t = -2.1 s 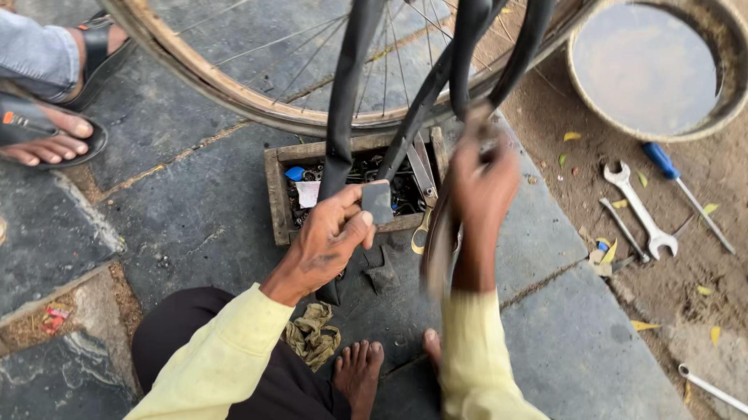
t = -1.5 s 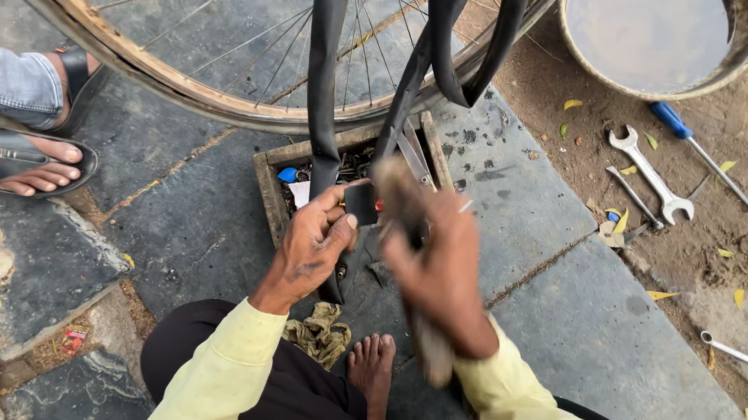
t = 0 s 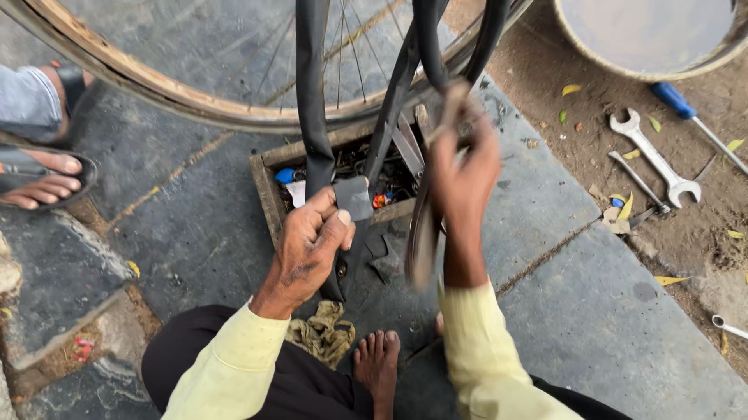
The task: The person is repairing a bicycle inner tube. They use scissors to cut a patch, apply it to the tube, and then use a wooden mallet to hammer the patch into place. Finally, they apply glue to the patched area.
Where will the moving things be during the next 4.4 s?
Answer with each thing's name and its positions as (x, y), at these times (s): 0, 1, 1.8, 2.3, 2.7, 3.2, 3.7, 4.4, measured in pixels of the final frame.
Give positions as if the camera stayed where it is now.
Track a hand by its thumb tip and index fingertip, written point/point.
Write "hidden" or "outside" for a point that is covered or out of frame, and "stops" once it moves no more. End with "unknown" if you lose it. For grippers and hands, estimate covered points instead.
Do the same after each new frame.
small black rubber patch: (353, 198) (359, 195) hidden hidden (370, 208) (367, 208) (367, 200) hidden
long wooden sanding block: (436, 187) (452, 153) (386, 220) (398, 287) (437, 237) (442, 203) (448, 186) (394, 269)
left hand: (344, 208)/(361, 194) (352, 210)/(361, 208) (375, 248)/(379, 248) (365, 233)/(379, 204) (356, 216)/(371, 190) (355, 219)/(371, 192) (359, 210)/(372, 209) (366, 217)/(376, 199)
right hand: (447, 124)/(451, 104) (457, 96)/(478, 70) (390, 236)/(381, 183) (383, 247)/(388, 197) (437, 176)/(446, 158) (436, 148)/(457, 127) (458, 114)/(461, 118) (383, 229)/(398, 184)

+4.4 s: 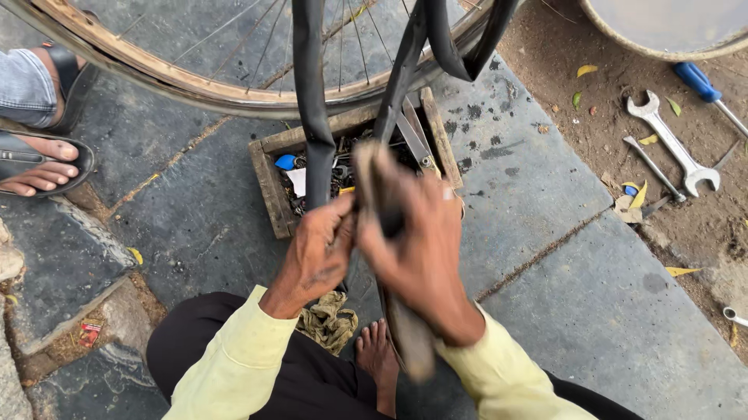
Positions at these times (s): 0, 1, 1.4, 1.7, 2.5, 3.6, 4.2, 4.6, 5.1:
long wooden sanding block: (393, 259) (407, 284) (457, 152) (394, 174) (450, 193) (434, 218) (411, 259) (445, 162) (442, 150)
left hand: (362, 207)/(373, 187) (358, 204)/(362, 203) (361, 199)/(373, 185) (372, 216)/(379, 215) (358, 200)/(371, 192) (348, 204)/(369, 174) (361, 209)/(382, 182) (347, 211)/(366, 170) (366, 200)/(373, 174)
right hand: (381, 218)/(397, 170) (392, 233)/(398, 182) (476, 75)/(488, 74) (393, 126)/(418, 89) (457, 122)/(470, 103) (434, 162)/(458, 126) (392, 224)/(403, 158) (459, 108)/(461, 98) (459, 85)/(490, 46)

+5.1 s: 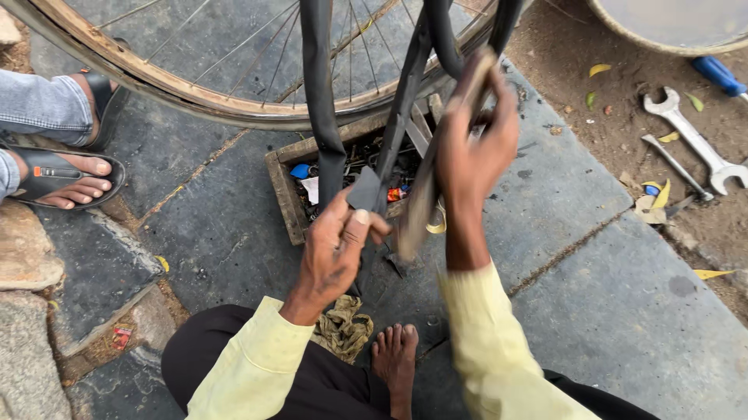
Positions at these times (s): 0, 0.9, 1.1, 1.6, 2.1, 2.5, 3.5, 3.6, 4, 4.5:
small black rubber patch: (365, 190) (360, 202) (359, 204) (360, 200) (370, 202) (376, 216) (365, 208) (364, 207) (359, 203) (361, 195)
long wooden sanding block: (442, 155) (396, 205) (453, 121) (445, 98) (443, 107) (414, 153) (410, 286) (401, 205) (420, 285) (420, 262)
left hand: (365, 206)/(374, 179) (370, 239)/(386, 212) (352, 220)/(367, 184) (356, 215)/(373, 187) (364, 221)/(380, 197) (374, 227)/(393, 215) (362, 223)/(384, 206) (366, 230)/(391, 204) (360, 220)/(382, 204) (354, 213)/(373, 184)
right hand: (457, 90)/(489, 49) (393, 161)/(409, 121) (470, 49)/(503, 32) (468, 28)/(499, 15) (478, 44)/(504, 30) (431, 95)/(455, 58) (392, 258)/(394, 201) (396, 169)/(413, 126) (410, 243)/(410, 199) (406, 223)/(415, 169)

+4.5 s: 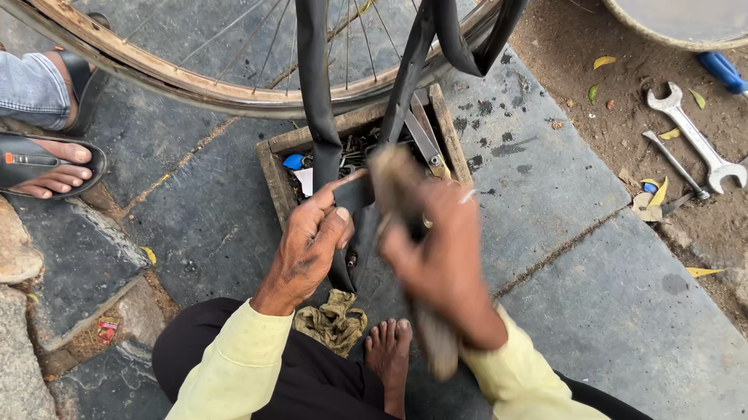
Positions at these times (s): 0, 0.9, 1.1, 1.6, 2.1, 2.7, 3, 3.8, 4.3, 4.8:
small black rubber patch: (354, 192) (361, 195) (351, 191) (379, 212) (375, 210) (364, 197) (385, 224) (379, 201) (366, 188) (368, 193)
long wooden sanding block: (415, 260) (465, 115) (412, 269) (406, 203) (518, 172) (436, 231) (435, 120) (514, 187) (474, 146) (471, 125)
left hand: (348, 211)/(366, 181) (355, 213)/(375, 178) (350, 213)/(372, 192) (379, 227)/(382, 201) (366, 224)/(383, 204) (357, 211)/(370, 174) (376, 224)/(388, 188) (368, 220)/(388, 199) (360, 204)/(379, 189) (361, 205)/(377, 173)
right hand: (401, 221)/(409, 166) (503, 44)/(530, 28) (403, 225)/(410, 175) (410, 165)/(431, 108) (533, 98)/(554, 70) (435, 177)/(439, 141) (464, 41)/(491, 9) (533, 109)/(538, 70) (504, 73)/(508, 79) (495, 52)/(528, 34)

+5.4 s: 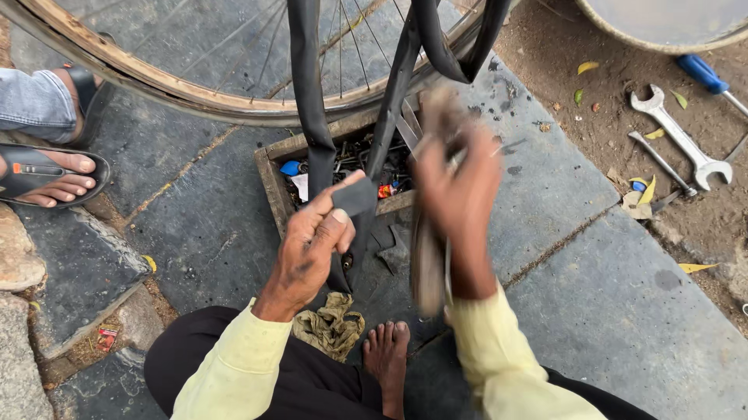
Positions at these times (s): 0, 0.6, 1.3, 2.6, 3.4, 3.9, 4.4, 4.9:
small black rubber patch: (355, 196) hidden hidden (354, 197) (353, 185) (353, 177) (351, 171) (370, 184)
long wooden sanding block: (434, 204) (390, 212) (389, 219) (455, 125) (388, 220) (390, 273) (387, 250) (385, 199)
left hand: (340, 208)/(357, 172) (363, 229)/(370, 209) (356, 232)/(377, 201) (343, 219)/(360, 183) (369, 242)/(373, 240) (327, 208)/(348, 178) (317, 198)/(337, 174) (359, 212)/(359, 200)
right hand: (433, 134)/(443, 103) (392, 188)/(405, 133) (381, 168)/(399, 125) (486, 47)/(515, 36) (377, 221)/(367, 162) (373, 230)/(374, 171) (380, 197)/(386, 155) (382, 156)/(400, 102)

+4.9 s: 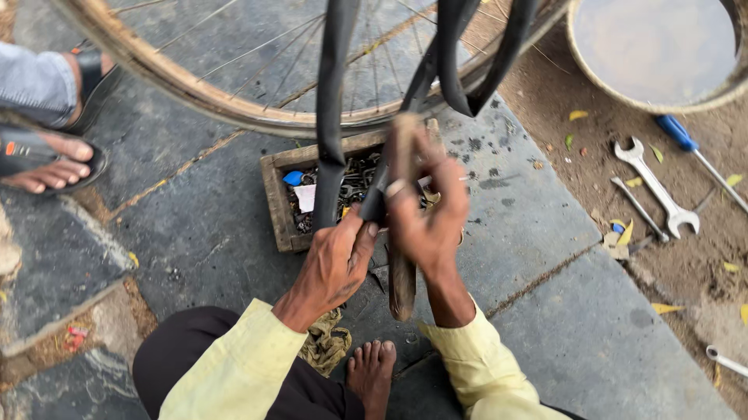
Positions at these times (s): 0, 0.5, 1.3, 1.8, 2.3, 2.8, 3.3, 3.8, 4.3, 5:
small black rubber patch: (372, 205) (382, 214) (339, 184) (363, 197) (469, 180) (505, 232) (462, 199) (431, 202) stops
long wooden sanding block: (403, 218) (513, 200) (524, 225) (502, 234) (502, 234) (502, 234) (502, 234) (502, 234) (513, 215) (418, 176)
black bicycle inner tube: (330, 105) (330, 105) (330, 105) (330, 105) (330, 105) (330, 105) (330, 105) (334, 183) (323, 187) (314, 170)
left hand: (372, 229)/(370, 218) (372, 230)/(388, 212) (328, 204)/(340, 170) (354, 209)/(365, 191) (236, 244)/(230, 218) (303, 251)/(313, 231) (322, 265)/(321, 241) (340, 285)/(333, 244) (341, 269)/(337, 244) (325, 254)/(330, 235)
right hand: (405, 177)/(426, 132) (540, 132)/(546, 113) (525, 206)/(547, 184) (404, 203)/(398, 193) (489, 179)/(494, 180) (522, 235)/(525, 233) (490, 208)/(495, 202) (564, 201)/(571, 200) (553, 192)/(580, 176) (455, 129)/(473, 140)

